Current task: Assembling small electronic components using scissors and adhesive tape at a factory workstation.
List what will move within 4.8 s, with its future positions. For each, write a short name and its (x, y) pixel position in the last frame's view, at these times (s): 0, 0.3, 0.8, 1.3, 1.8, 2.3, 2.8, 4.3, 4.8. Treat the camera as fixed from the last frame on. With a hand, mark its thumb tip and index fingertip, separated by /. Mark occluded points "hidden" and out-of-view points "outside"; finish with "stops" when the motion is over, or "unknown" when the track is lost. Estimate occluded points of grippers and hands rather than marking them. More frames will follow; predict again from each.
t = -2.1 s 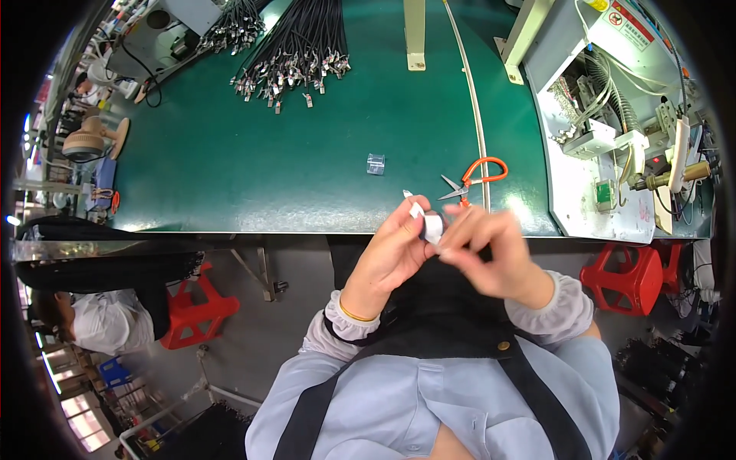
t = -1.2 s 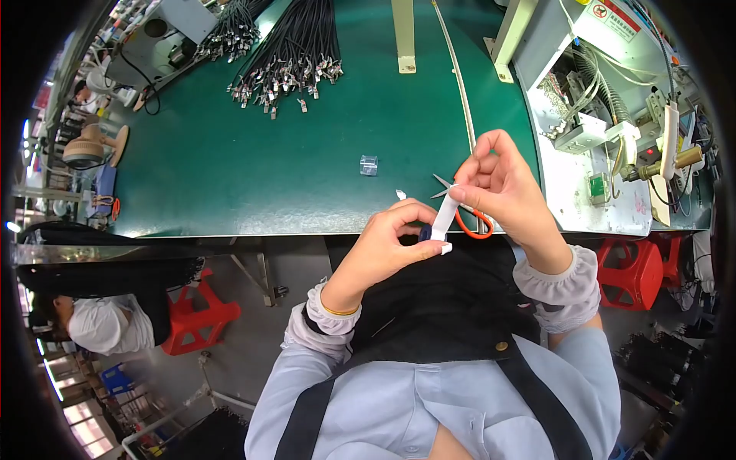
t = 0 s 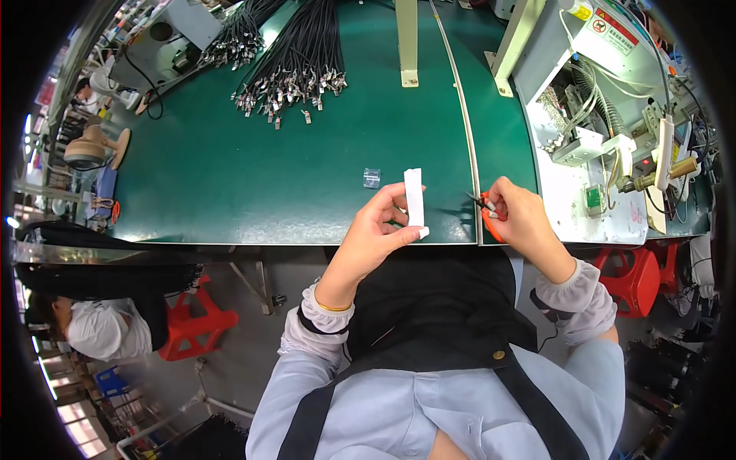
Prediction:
orange-handled scissors: (486, 209) (465, 221) (468, 227) (488, 197) (495, 183) stops
white tape roll with blue core: (414, 227) (422, 231) (431, 228) (424, 201) (423, 198) stops
white tape strip: hidden hidden (448, 202) (445, 163) (496, 183) (440, 222) (441, 234) (417, 226) (420, 234)
left hand: (423, 231)/(418, 187) (430, 239)/(429, 195) (439, 240)/(444, 200) (447, 201)/(437, 165) (445, 210)/(436, 199) (454, 222)/(436, 215) (453, 235)/(431, 224) (428, 226)/(427, 217) (435, 233)/(427, 224)
right hand: (495, 224)/(490, 199) (478, 231)/(472, 206) (479, 235)/(483, 217) (486, 187)/(485, 165) (496, 181)/(496, 179) (447, 223)/(449, 216) (434, 240)/(438, 219) (434, 236)/(450, 232) (429, 238)/(448, 233)

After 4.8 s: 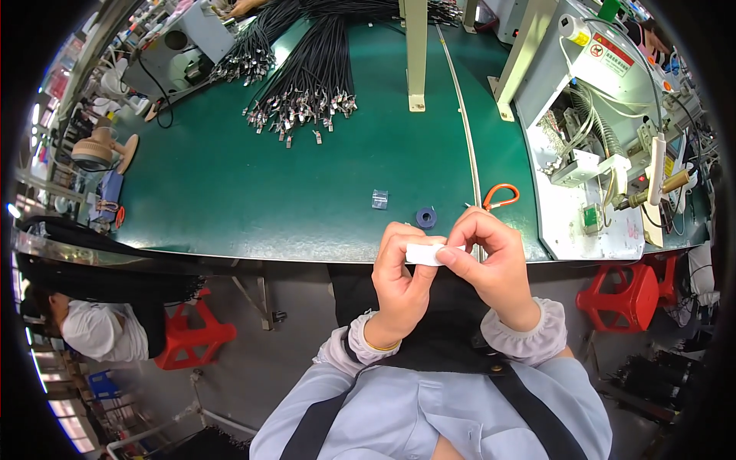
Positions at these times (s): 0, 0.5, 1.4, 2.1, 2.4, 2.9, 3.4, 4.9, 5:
white tape roll with blue core: (425, 216) (425, 216) (425, 216) (425, 216) (425, 216) (425, 216) (425, 216) (435, 227) (438, 231)
white tape strip: (428, 253) (435, 249) (432, 252) (440, 270) (463, 306) (482, 282) (446, 281) hidden hidden
left hand: (441, 252)/(433, 244) (446, 248)/(439, 242) (449, 253)/(443, 250) (458, 277)/(468, 279) (475, 317)/(470, 333) (481, 283)/(479, 295) (455, 282)/(454, 287) (432, 236)/(428, 215) (438, 244)/(432, 224)
right hand: (436, 257)/(454, 252) (439, 256)/(455, 245) (449, 249)/(465, 245) (446, 273)/(445, 246) (455, 316)/(413, 274) (483, 270)/(475, 266) (454, 278)/(458, 274) (456, 226)/(449, 214) (450, 226)/(444, 218)

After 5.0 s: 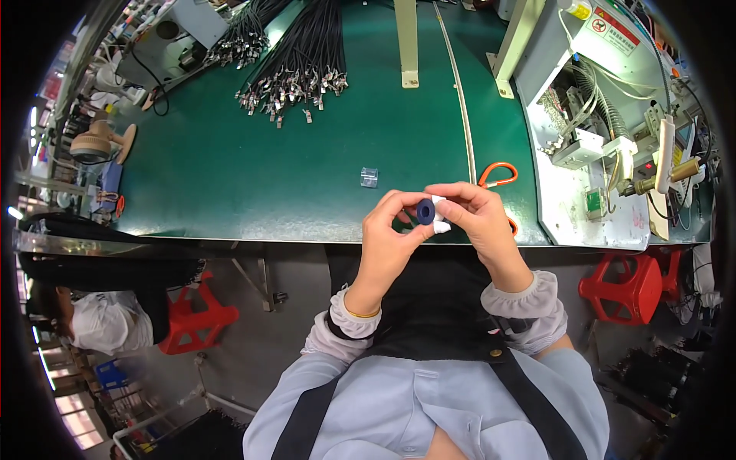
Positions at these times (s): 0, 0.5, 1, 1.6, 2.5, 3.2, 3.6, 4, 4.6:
orange-handled scissors: (492, 182) (492, 182) (492, 182) hidden hidden (489, 196) (476, 205) (464, 226) (486, 201)
white tape roll with blue core: (429, 210) (425, 214) (445, 249) (446, 244) (442, 242) (422, 219) (421, 219) (424, 229) (420, 195)
white tape strip: hidden hidden hidden hidden hidden hidden hidden (444, 204) (437, 159)
left hand: (429, 224)/(423, 202) (412, 215)/(413, 193) (445, 238)/(444, 219) (452, 229)/(459, 216) (452, 245)/(449, 213) (419, 223)/(415, 182) (418, 231)/(424, 188) (421, 239)/(438, 205) (423, 199)/(430, 164)
right hand: (441, 205)/(435, 196) (434, 247)/(434, 253) (457, 214)/(470, 212) (460, 198)/(468, 192) (465, 192)/(469, 189) (516, 201)/(501, 179) (484, 215)/(484, 197) (474, 228)/(474, 208) (498, 212)/(501, 189)

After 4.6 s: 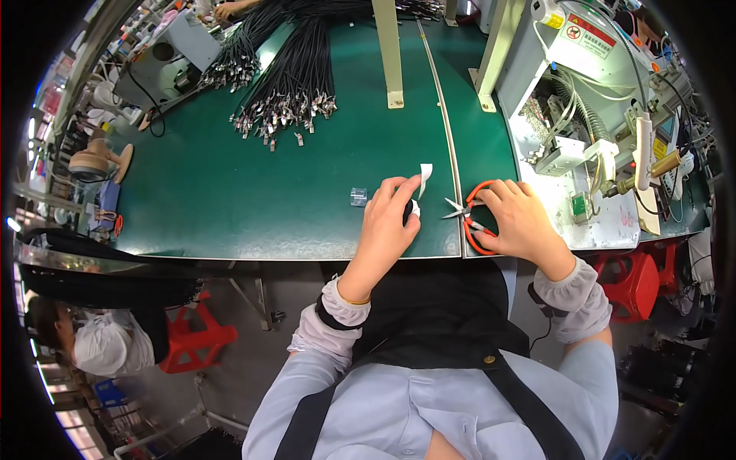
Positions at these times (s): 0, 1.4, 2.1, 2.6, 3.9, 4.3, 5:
orange-handled scissors: (471, 214) (489, 193) stops
white tape roll with blue core: (409, 212) (405, 196) (405, 196) (405, 196) (405, 196) (405, 196) (405, 203)
white tape strip: (424, 176) (433, 234) (426, 232) (406, 215) (418, 228) (411, 258) hidden
left hand: (413, 215)/(417, 181) (435, 243)/(414, 233) (428, 231)/(432, 210) (412, 214)/(411, 201) (419, 217)/(397, 209) (417, 242)/(392, 231) (407, 209)/(399, 196)
right hand: (485, 224)/(487, 201) (434, 216)/(424, 230) (430, 222)/(408, 231) (423, 226)/(424, 209) (420, 218)/(417, 200) (420, 265)/(422, 252) (450, 219)/(445, 208)

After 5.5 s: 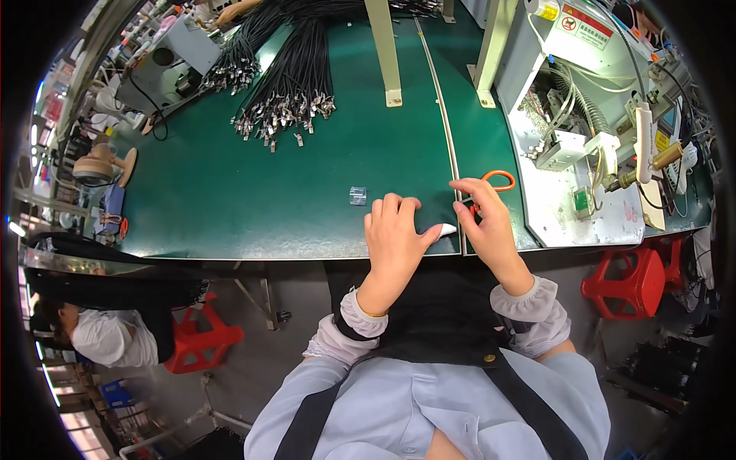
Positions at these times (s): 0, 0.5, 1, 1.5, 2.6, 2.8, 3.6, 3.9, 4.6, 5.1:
orange-handled scissors: (490, 187) (490, 187) (490, 187) (490, 187) (490, 187) (490, 187) (490, 187) (490, 187) (485, 213) (463, 237)
white tape roll with blue core: (406, 209) (408, 218) (411, 230) (403, 236) (418, 236) (432, 255) (429, 249) hidden hidden hidden
left hand: (426, 220)/(416, 209) (426, 221)/(421, 220) (404, 213)/(398, 196) (398, 221)/(396, 203) (414, 233)/(419, 215) (422, 236)/(431, 219) (444, 256)/(439, 243) (449, 259)/(445, 222) (422, 237)/(412, 185) (414, 250)/(416, 193)
right hand: (460, 205)/(457, 183) (448, 234)/(442, 207) (437, 226)/(443, 195) (419, 240)/(427, 229) (429, 284)/(432, 262) (446, 246)/(464, 189) (447, 203)/(463, 137) (443, 199)/(459, 140) (505, 221)/(502, 200) (463, 250)/(470, 225)

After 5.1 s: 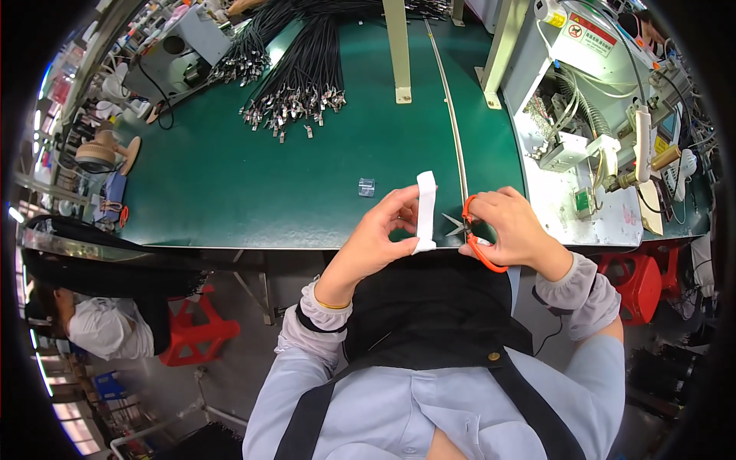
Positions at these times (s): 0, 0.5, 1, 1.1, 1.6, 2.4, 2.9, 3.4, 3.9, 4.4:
orange-handled scissors: (471, 229) (468, 237) (467, 240) (468, 239) (471, 243) (474, 243) (476, 243) (489, 196) (476, 188) (476, 188)
white tape roll with blue core: hidden hidden hidden hidden hidden (447, 262) (430, 229) (415, 200) hidden hidden
white tape strip: hidden hidden (445, 207) (445, 206) (450, 209) (453, 217) (441, 183) (423, 157) (485, 193) (433, 213)
left hand: (422, 242)/(425, 187) (426, 253)/(444, 204) (429, 248)/(442, 198) (430, 246)/(443, 196) (434, 250)/(448, 199) (440, 262)/(455, 200) (435, 254)/(445, 185) (428, 209)/(428, 160) (442, 224)/(442, 191) (435, 208)/(432, 197)
right hand: (469, 244)/(476, 220) (465, 251)/(470, 224) (470, 248)/(476, 229) (471, 247)/(476, 229) (466, 258)/(477, 237) unknown

